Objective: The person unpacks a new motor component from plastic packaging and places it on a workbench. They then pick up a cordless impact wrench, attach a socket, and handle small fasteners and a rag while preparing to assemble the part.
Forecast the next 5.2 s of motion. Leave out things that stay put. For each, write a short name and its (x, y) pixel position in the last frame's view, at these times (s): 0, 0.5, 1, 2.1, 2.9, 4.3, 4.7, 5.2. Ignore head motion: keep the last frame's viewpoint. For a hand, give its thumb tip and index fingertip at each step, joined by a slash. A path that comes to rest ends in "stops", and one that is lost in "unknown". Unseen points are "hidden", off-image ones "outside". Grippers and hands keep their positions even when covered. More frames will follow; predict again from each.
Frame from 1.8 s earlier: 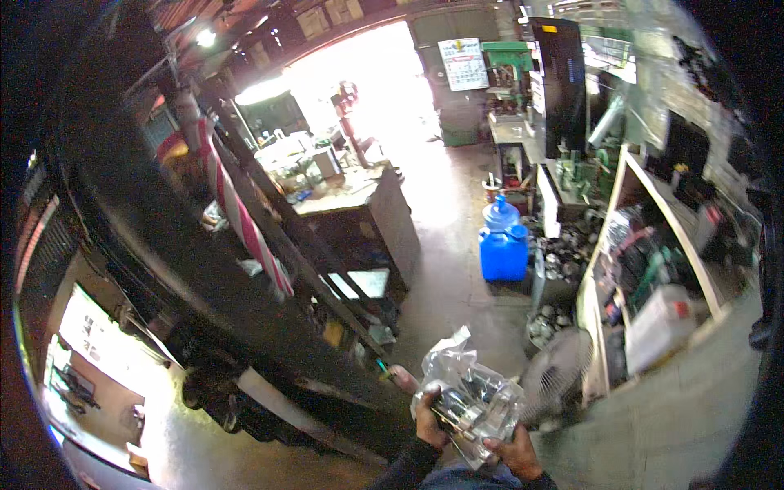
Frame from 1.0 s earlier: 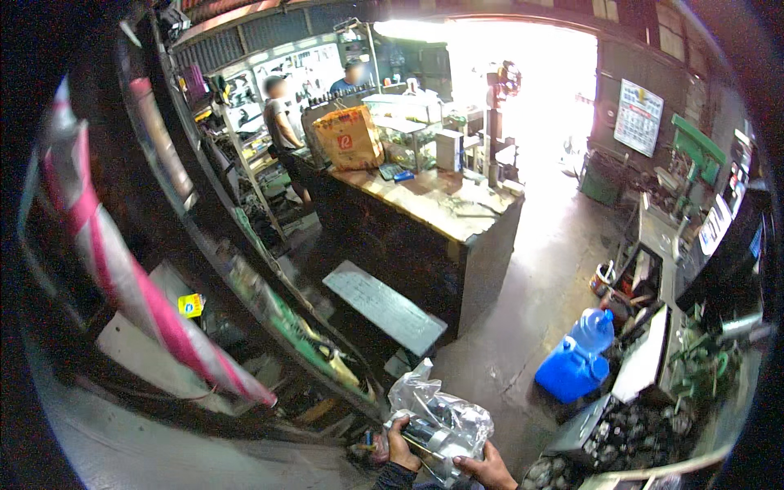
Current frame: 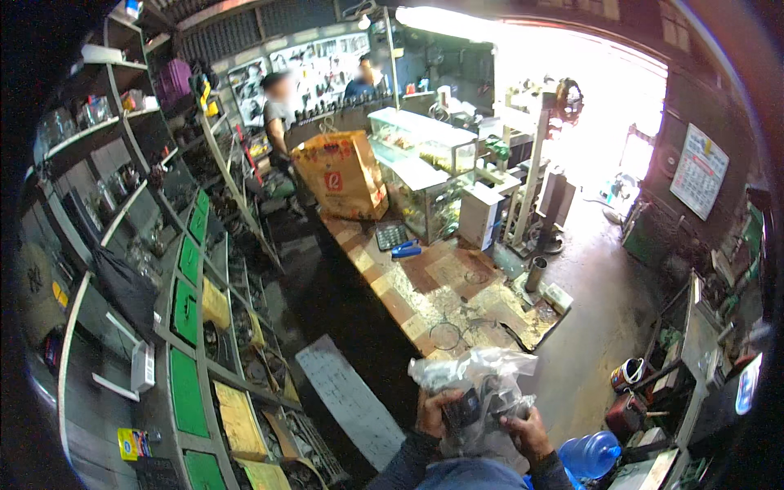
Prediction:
silver and black starter motor: (483, 407) (488, 330) (467, 318) (468, 284) (444, 276) (465, 286) (464, 288) (460, 283)
clear plastic packaging bag: (478, 390) (496, 330) (480, 329) (477, 288) (465, 281) (478, 293) (478, 305) (482, 298)
left hand: (456, 396)/(456, 375) (489, 336)/(479, 302) (464, 314)/(484, 294) (465, 311)/(475, 286) (474, 305)/(484, 278) (477, 302)/(479, 285) stops
right hand: (502, 417)/(505, 400) (495, 361)/(503, 343) (483, 362)/(496, 353) (487, 285)/(502, 275) (487, 274)/(492, 262) (500, 312)/(514, 310) (504, 345)/(513, 346) (533, 330)/(541, 326)

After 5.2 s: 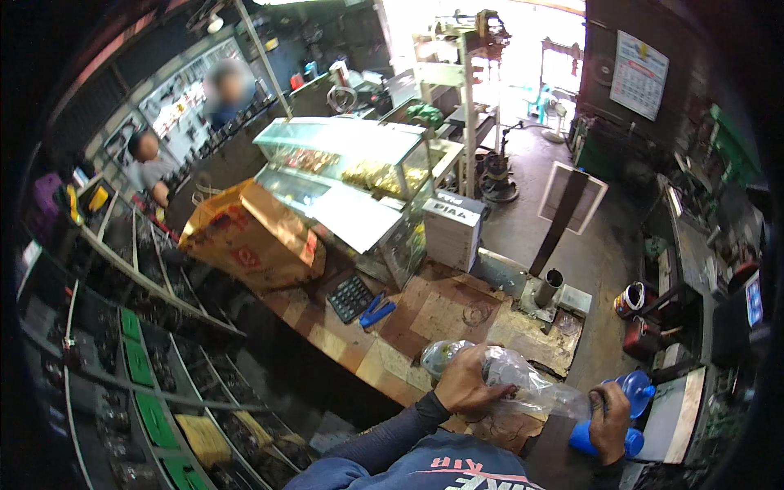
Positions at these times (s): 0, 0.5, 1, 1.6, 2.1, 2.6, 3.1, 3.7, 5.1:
silver and black starter motor: (478, 363) (485, 362) (492, 359) (486, 357) (492, 357) (494, 359) (492, 361) (484, 364) (483, 362)
clear plastic packaging bag: (514, 377) (506, 372) (519, 364) (530, 360) (531, 367) (532, 370) (535, 370) (524, 376) (514, 373)
left hand: (510, 387)/(501, 355) (514, 386)/(505, 355) (517, 382)/(507, 348) (516, 380)/(509, 338) (511, 388)/(500, 344) (512, 379)/(502, 341) (508, 380)/(497, 346) (504, 388)/(493, 353) (503, 385)/(498, 344)
right hand: (586, 401)/(594, 392) (548, 382)/(548, 375) (548, 378)/(567, 363) (585, 355)/(591, 349) (584, 386)/(593, 388) (577, 404)/(587, 394) (605, 396)/(608, 399) (584, 398)/(598, 395) (529, 425)/(536, 393)

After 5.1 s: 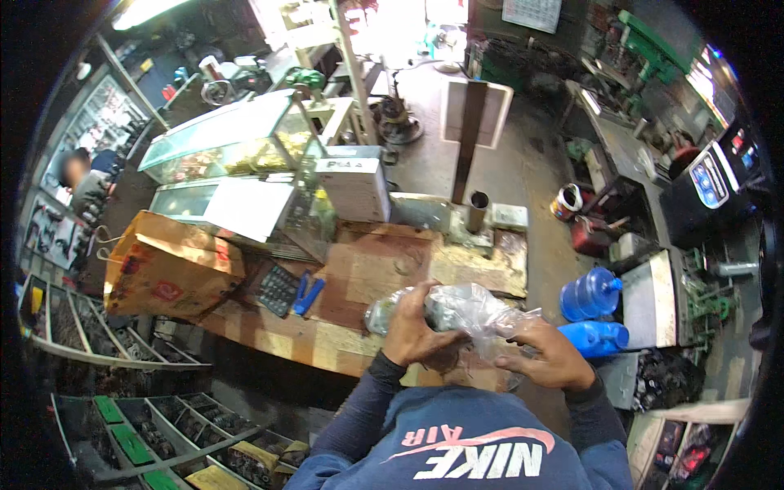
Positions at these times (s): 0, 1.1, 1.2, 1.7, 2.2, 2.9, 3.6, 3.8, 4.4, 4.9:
silver and black starter motor: (431, 311) (434, 315) (433, 316) (436, 318) (427, 322) (415, 333) (366, 355) (406, 340) (440, 319) (476, 340)
clear plastic packaging bag: (468, 314) (469, 310) (468, 311) (474, 307) (454, 306) (462, 298) (501, 324) (504, 331) (461, 333) (457, 332)
left hand: (461, 328)/(441, 287) (454, 337)/(442, 285) (455, 338)/(441, 286) (455, 343)/(437, 285) (387, 327)/(365, 302) (381, 319)/(395, 311) (402, 312)/(407, 308) (410, 341)/(441, 330) (411, 368)/(402, 360) (388, 340)/(377, 325)
right hand: (504, 364)/(499, 327) (486, 335)/(485, 285) (490, 332)/(484, 286) (477, 329)/(478, 285) (469, 349)/(461, 315) (456, 339)/(443, 303) (465, 401)/(458, 316) (477, 388)/(500, 298) (504, 362)/(518, 291) (524, 387)/(540, 320)

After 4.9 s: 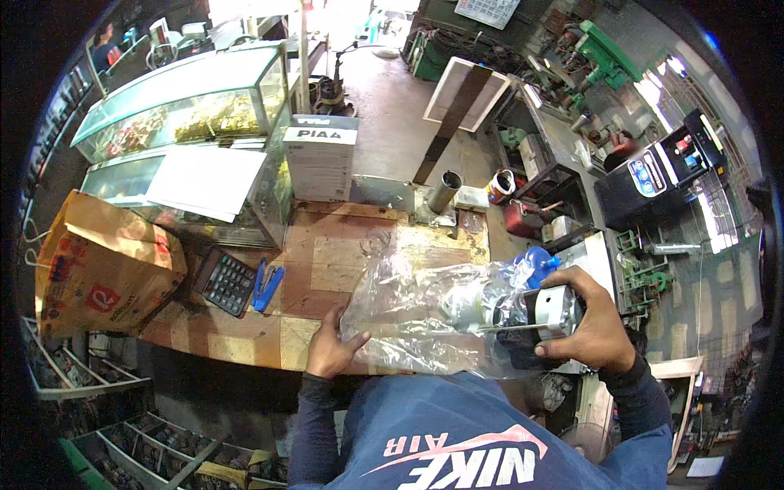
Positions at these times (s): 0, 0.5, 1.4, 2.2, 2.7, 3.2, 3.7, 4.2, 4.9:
silver and black starter motor: (512, 312) (526, 336) (391, 355) (406, 302) (407, 308) (407, 308) (407, 308) (407, 308) hidden
clear plastic packaging bag: (435, 312) (380, 283) (395, 274) (361, 287) (364, 281) (364, 281) (364, 281) (364, 281) hidden
left hand: (362, 329)/(346, 314) (313, 301)/(302, 290) (336, 337)/(330, 324) (317, 341)/(317, 330) (269, 375)/(261, 366) (322, 439)/(315, 440) (254, 424)/(259, 425) (109, 395)/(112, 389) (48, 316)/(50, 307)
right hand: (543, 351)/(548, 289) (557, 384)/(564, 316) (447, 381)/(438, 311) (449, 301)/(457, 276) (470, 353)/(469, 336) (448, 413)/(449, 417) (375, 367)/(380, 371) (228, 382)/(235, 376) (80, 352)/(87, 345)

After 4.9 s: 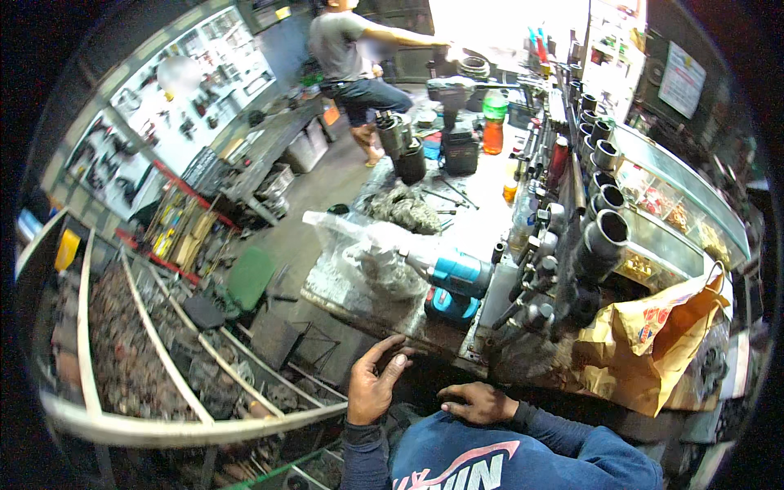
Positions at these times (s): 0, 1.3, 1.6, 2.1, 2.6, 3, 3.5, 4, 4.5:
blue cordless impact wrench: (451, 274) (439, 276) (447, 288) (452, 294) (455, 302) (466, 318) (481, 346) (465, 317) (461, 313)
left hand: (406, 356)/(405, 337) (394, 278)/(409, 272) (390, 256)/(406, 250) (447, 241)/(462, 246) (441, 262)/(463, 261) (469, 233)/(486, 237) (563, 80)/(568, 72) (550, 82)/(555, 77) (546, 99)/(553, 91)
right hand: (445, 409)/(441, 395) (438, 293)/(442, 271) (437, 304)/(447, 287) (442, 306)/(460, 286) (444, 313)/(462, 301) (449, 322)/(476, 312) (461, 343)/(488, 338) (454, 324)/(472, 315) (444, 320)/(468, 312)

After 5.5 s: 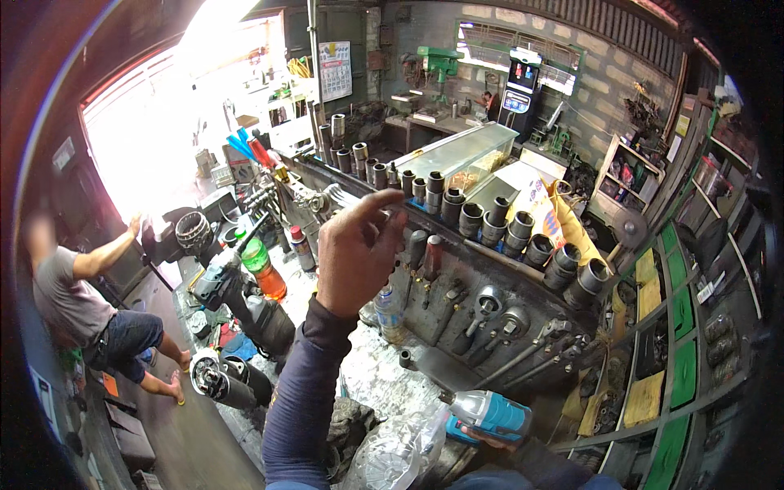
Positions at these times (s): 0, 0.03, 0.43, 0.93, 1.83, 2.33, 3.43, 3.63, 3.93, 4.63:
blue cordless impact wrench: (488, 414) (488, 414) (484, 415) (480, 415) (495, 410) (503, 412) (518, 392) (512, 403) (500, 421) (487, 425)
black cordless impact driver with extension: (220, 282) (220, 282) (220, 282) (220, 282) (220, 282) (220, 282) (220, 282) (220, 282) (220, 282) (234, 315)
left hand: (400, 223)/(398, 200) (405, 216)/(404, 193) (438, 202)/(465, 183) (443, 200)/(465, 184) (390, 186)/(393, 153) (313, 341)/(312, 333) (312, 398)/(306, 383) (308, 361)/(274, 348) (255, 298)/(226, 306) (259, 324)/(250, 322)
right hand: (463, 422)/(455, 402) (462, 423)/(454, 402) (460, 423)/(447, 403) (447, 430)/(440, 406) (466, 430)/(466, 401) (474, 433)/(476, 410) (471, 405)/(471, 384) (473, 414)/(472, 394) (458, 425)/(454, 405) (454, 431)/(448, 415)

